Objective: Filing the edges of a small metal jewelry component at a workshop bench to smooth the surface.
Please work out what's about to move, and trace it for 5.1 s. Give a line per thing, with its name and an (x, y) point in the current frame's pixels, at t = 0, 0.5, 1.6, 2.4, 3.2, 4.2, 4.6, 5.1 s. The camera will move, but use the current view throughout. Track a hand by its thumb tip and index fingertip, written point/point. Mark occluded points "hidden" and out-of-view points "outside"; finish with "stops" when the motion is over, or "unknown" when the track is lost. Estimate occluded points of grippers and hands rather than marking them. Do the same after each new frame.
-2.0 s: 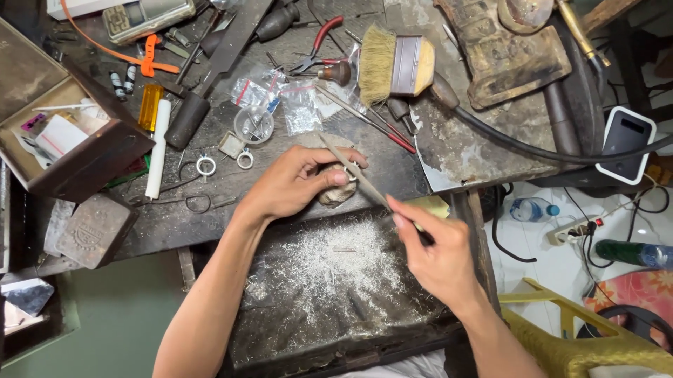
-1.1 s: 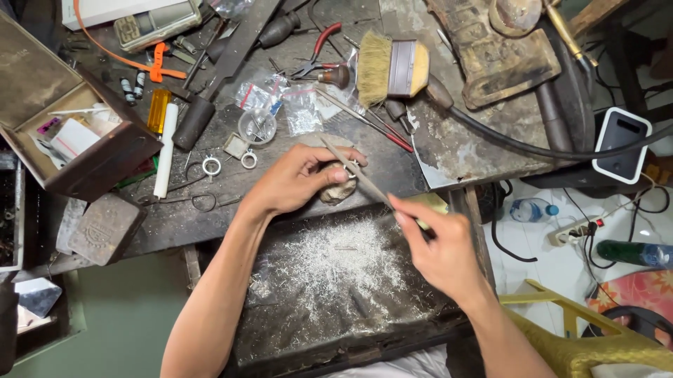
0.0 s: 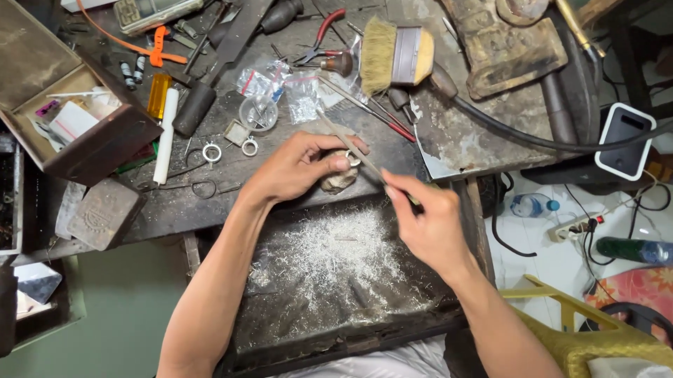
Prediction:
large metal file with dark handle: (364, 160) (354, 149) (370, 178) (372, 173) (362, 158) (380, 183) (375, 180) (381, 187)
right hand: (382, 182)/(369, 170) (384, 177)/(370, 164) (403, 213)/(390, 202) (401, 207)/(388, 193) (391, 183)/(378, 174) (409, 216)/(396, 203) (403, 214)/(391, 202) (409, 220)/(396, 207)

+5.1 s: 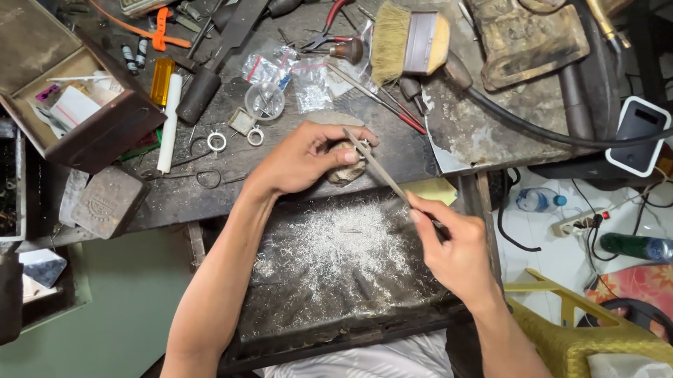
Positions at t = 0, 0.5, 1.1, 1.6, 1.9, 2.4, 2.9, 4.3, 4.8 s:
large metal file with dark handle: (390, 181) (396, 185) (370, 155) (363, 137) (379, 167) (378, 154) (371, 139) (385, 143) (364, 163)
silver ring with blue stone: (363, 150) (364, 148) (363, 148) (362, 152) (364, 149) (364, 150) (362, 150) (339, 143) (333, 140)
left hand: (358, 157)/(375, 138) (357, 158)/(373, 138) (360, 156)/(374, 141) (360, 155)/(377, 139) (360, 155)/(374, 144) (361, 155)/(377, 141) (362, 156)/(378, 138) (356, 159)/(345, 131) (349, 154)/(332, 110)
right hand: (418, 216)/(405, 202) (419, 221)/(407, 207) (399, 196)/(386, 183) (392, 171)/(377, 158) (408, 204)/(395, 190) (402, 189)/(390, 176) (396, 171)/(385, 162) (416, 159)/(408, 154) (413, 108)/(415, 89)

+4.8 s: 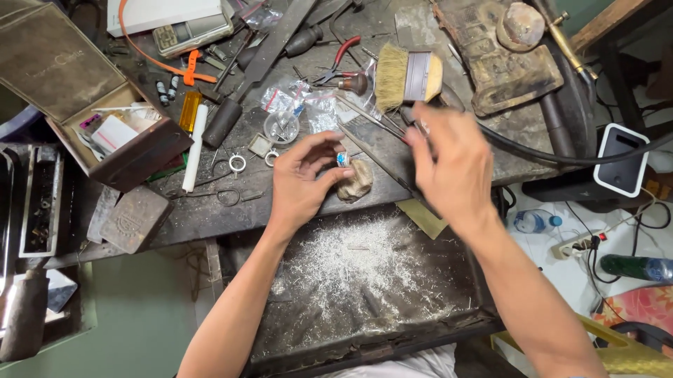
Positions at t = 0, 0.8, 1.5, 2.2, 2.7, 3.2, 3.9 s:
silver ring with blue stone: (343, 159) hidden hidden (330, 151) (333, 150) (328, 142) (331, 145)
wide bristle brush: (409, 77) (371, 139) (364, 152) (381, 130) (388, 125) (396, 121) (387, 106)
left hand: (358, 171)/(342, 133) (351, 166)/(343, 144) (347, 164)/(340, 141) (338, 155)/(333, 138) (335, 153)/(332, 138) (336, 152)/(328, 124) (335, 153)/(331, 131)
right hand: (413, 129)/(414, 113) (375, 135)/(381, 112) (375, 150)/(372, 137) (396, 134)/(402, 112) (405, 134)/(414, 108) (410, 126)/(423, 98) (409, 107)/(404, 88)

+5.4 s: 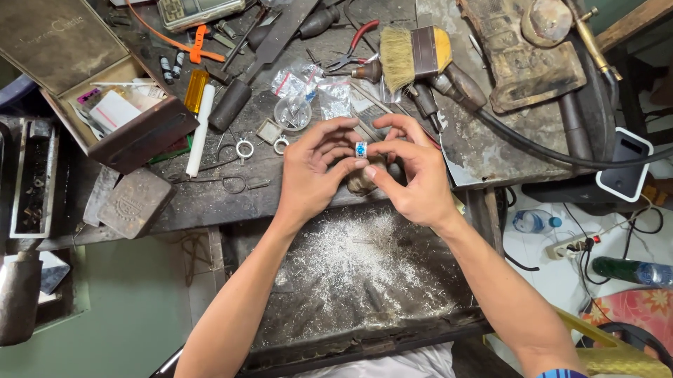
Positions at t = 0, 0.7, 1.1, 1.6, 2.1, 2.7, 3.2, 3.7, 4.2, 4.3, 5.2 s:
large metal file with dark handle: hidden (395, 154) (391, 148) (372, 133) (364, 122) (365, 119) hidden hidden hidden hidden hidden
silver ring with blue stone: (361, 150) (358, 147) (360, 142) (364, 147) (358, 139) (358, 132) stops
silver ring with blue stone: (281, 146) (281, 146) (281, 146) (281, 146) (281, 146) (281, 146) (287, 146) (343, 137) (339, 138) (340, 140) (333, 131)
left hand: (370, 161)/(356, 117) (366, 156)/(353, 114) (361, 152)/(354, 113) (361, 152)/(364, 137) (354, 147)/(353, 132) (263, 160)/(243, 136) (292, 158)/(284, 157) (339, 146)/(336, 115) (343, 147)/(340, 124) (342, 147)/(329, 107) (337, 142)/(329, 117)
right hand: (369, 168)/(366, 154) (401, 147)/(401, 151) (392, 145)/(388, 143) (371, 147)/(369, 136) (363, 141)/(362, 130) (361, 138)/(361, 128) (356, 141)/(354, 131) (356, 141)/(353, 132) (356, 147)/(363, 143) (356, 149)/(361, 142) (350, 146)/(353, 139)

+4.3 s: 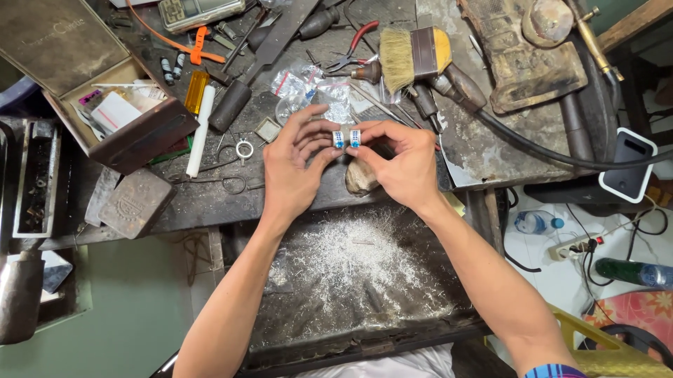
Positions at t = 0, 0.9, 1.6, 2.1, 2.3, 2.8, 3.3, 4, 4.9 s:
large metal file with dark handle: hidden hidden hidden hidden hidden (387, 154) (398, 174) (408, 177) (405, 183)
silver ring with blue stone: (355, 139) (352, 134) (325, 129) (314, 125) stops
silver ring with blue stone: (339, 140) (331, 131) (287, 116) (269, 112) (275, 111) (307, 123) (373, 166) (375, 160) (380, 167)
left hand: (341, 147)/(328, 106) (336, 142)/(328, 117) (295, 122)/(283, 108) (280, 118)/(264, 107) (284, 117)/(270, 104) (316, 129)/(303, 116) (377, 175)/(363, 166) (375, 167)/(369, 144) (383, 180)/(380, 157)
right hand: (355, 148)/(360, 141) (350, 146)/(352, 138) (336, 125)/(321, 119) (329, 113)/(314, 120) (333, 106)/(322, 113) (417, 187)/(417, 170) (413, 207)/(420, 188) (423, 216)/(419, 194) (422, 218)/(411, 195)

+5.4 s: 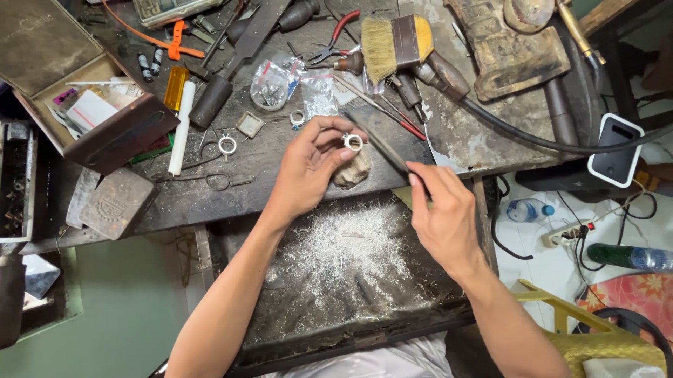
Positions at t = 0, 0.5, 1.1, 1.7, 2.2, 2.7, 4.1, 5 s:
large metal file with dark handle: (391, 155) (380, 139) stops
silver ring with blue stone: (353, 142) (350, 142) (348, 150) (367, 156) stops
thin needle file with red handle: (379, 107) (372, 103) (394, 127) (397, 152) (392, 164) (380, 151) (383, 175) (375, 147)
left hand: (355, 153)/(353, 126) (345, 142)/(349, 127) (365, 160)/(358, 141) (367, 167)/(369, 144) (368, 164)/(375, 150) (371, 163)/(376, 152) (369, 164)/(373, 155) (371, 166)/(377, 152)
right hand: (415, 178)/(405, 167) (391, 120)/(388, 106) (416, 157)/(406, 150) (407, 195)/(394, 175) (407, 206)/(386, 194) (395, 193)/(376, 183) (399, 211)/(378, 199) (387, 183)/(367, 173)

